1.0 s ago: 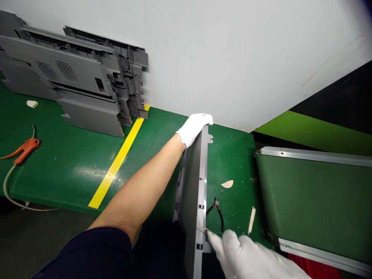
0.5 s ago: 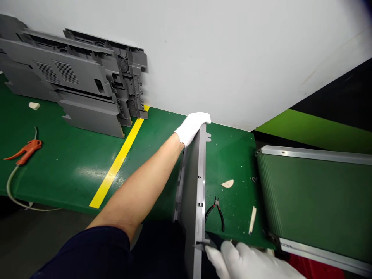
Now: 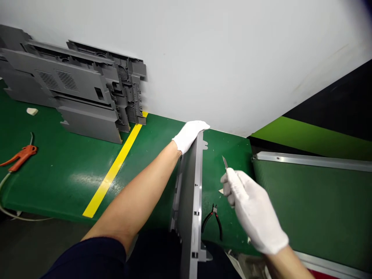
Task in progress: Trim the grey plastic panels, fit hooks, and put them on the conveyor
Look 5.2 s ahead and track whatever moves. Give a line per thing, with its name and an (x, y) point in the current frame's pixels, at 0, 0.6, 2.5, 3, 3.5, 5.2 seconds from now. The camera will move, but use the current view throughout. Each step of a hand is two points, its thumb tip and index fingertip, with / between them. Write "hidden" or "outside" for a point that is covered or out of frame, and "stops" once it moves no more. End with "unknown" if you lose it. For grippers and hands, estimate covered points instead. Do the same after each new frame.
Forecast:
grey plastic panel: (190, 201) (189, 196) (203, 180) (223, 190) (219, 244) (207, 220)
trimming knife: (228, 172) (203, 136) (241, 222) (321, 269) (249, 205) hidden
right hand: (221, 175)/(221, 192) (203, 133)/(214, 146) (238, 222)/(233, 239) (286, 257)/(273, 270) (222, 211)/(247, 227) unknown

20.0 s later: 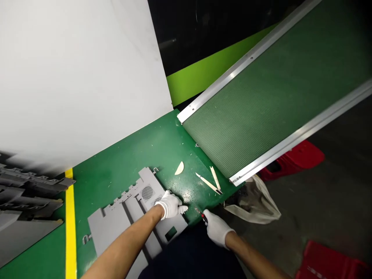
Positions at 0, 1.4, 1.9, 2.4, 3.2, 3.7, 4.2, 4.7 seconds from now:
grey plastic panel: (135, 225) (135, 225) (135, 225) (135, 225) (146, 209) (134, 220) (133, 218) (136, 213)
red and black cutting pliers: (203, 216) hidden hidden hidden hidden (157, 181) (154, 176) (155, 176)

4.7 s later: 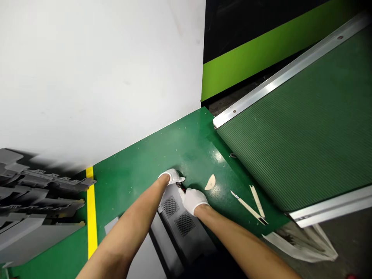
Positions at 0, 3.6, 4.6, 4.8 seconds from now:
grey plastic panel: (163, 232) (188, 260) (215, 270) (215, 270)
red and black cutting pliers: (182, 188) (234, 236) (240, 239) (249, 241)
small grey hook: (103, 255) (103, 255) (222, 200) (245, 216)
left hand: (187, 180)/(178, 183) (165, 226)/(159, 219) (238, 212)/(228, 213) (264, 226)/(248, 228)
right hand: (181, 189)/(187, 196) (233, 238)/(238, 244) (240, 239)/(242, 250) (248, 242)/(247, 254)

